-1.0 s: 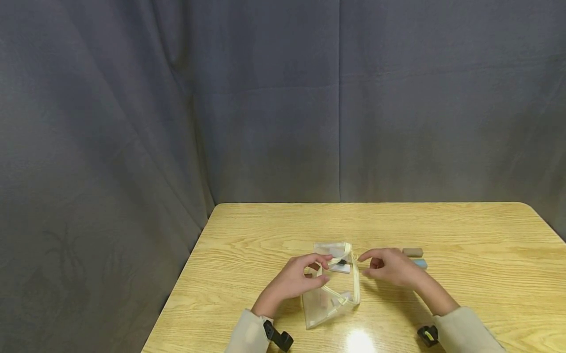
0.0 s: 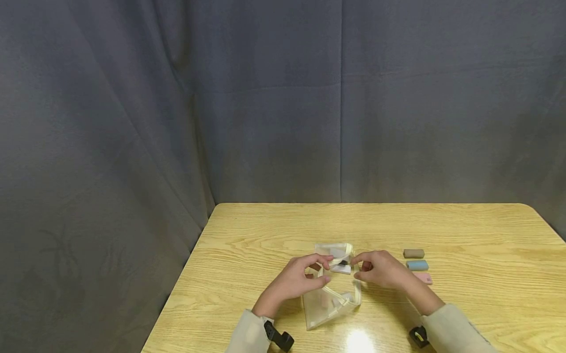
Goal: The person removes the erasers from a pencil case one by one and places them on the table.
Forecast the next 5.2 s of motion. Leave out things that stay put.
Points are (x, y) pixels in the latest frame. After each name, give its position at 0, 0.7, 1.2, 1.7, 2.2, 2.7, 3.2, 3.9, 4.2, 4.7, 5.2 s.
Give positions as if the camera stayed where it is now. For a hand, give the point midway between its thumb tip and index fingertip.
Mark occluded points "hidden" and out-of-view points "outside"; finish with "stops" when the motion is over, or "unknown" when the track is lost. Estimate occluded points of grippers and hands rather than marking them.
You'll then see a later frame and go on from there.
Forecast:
white rectangular eraser: (341, 269) (341, 269) (341, 269) (342, 273) (343, 277) (343, 279) (346, 278) (353, 275) (357, 274) (368, 272) (380, 271)
right hand: (349, 266) (346, 268) (346, 269) (347, 269) (348, 273) (350, 274) (352, 274) (359, 271) (364, 270) (374, 269) (385, 269)

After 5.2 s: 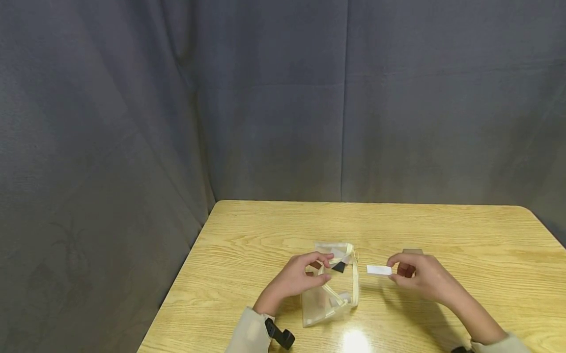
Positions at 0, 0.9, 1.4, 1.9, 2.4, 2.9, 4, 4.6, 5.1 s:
white rectangular eraser: (379, 270) (402, 275) (412, 279) (418, 283) (422, 287) (423, 290) (426, 293) stops
right hand: (384, 268) (406, 272) (414, 276) (421, 279) (424, 282) (425, 286) (427, 288) (426, 290) (424, 285)

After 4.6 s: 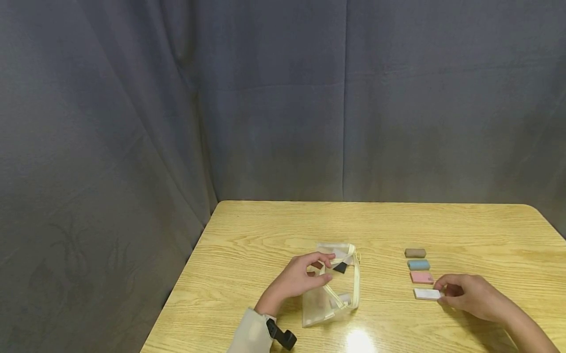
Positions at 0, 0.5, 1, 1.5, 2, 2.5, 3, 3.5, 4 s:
right hand: (429, 290) (427, 286) (423, 275) (409, 267) (397, 264) (383, 263) (368, 261) (356, 262) (350, 264)

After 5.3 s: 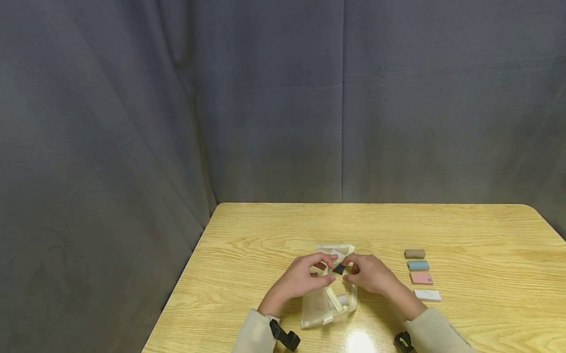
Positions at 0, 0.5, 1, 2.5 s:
black eraser: (339, 269) (337, 268) (336, 269) (348, 276)
right hand: (341, 268) (338, 267) (336, 268) (352, 272)

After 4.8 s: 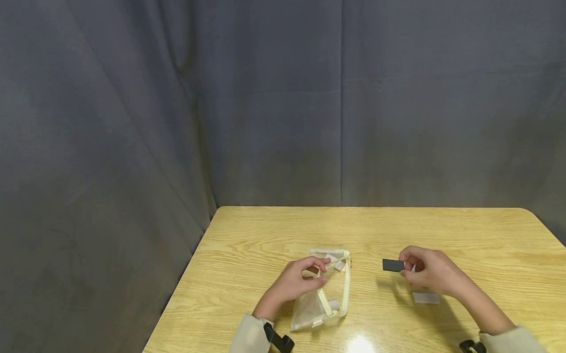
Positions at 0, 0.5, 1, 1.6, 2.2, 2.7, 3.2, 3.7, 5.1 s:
black eraser: (394, 265) (407, 264) (420, 263) (433, 263) (439, 258) stops
right hand: (394, 263) (404, 263) (421, 261) (433, 263) (439, 258) (439, 255) (440, 255) (440, 254) (426, 250)

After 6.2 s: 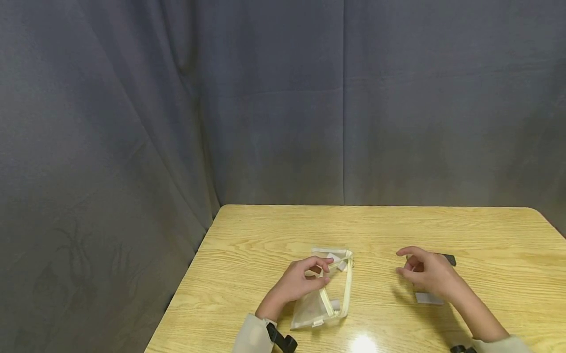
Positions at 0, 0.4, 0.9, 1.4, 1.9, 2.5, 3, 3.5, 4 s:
right hand: (391, 257) (377, 258) (366, 263) (357, 270) (347, 277) (336, 290) (334, 296) stops

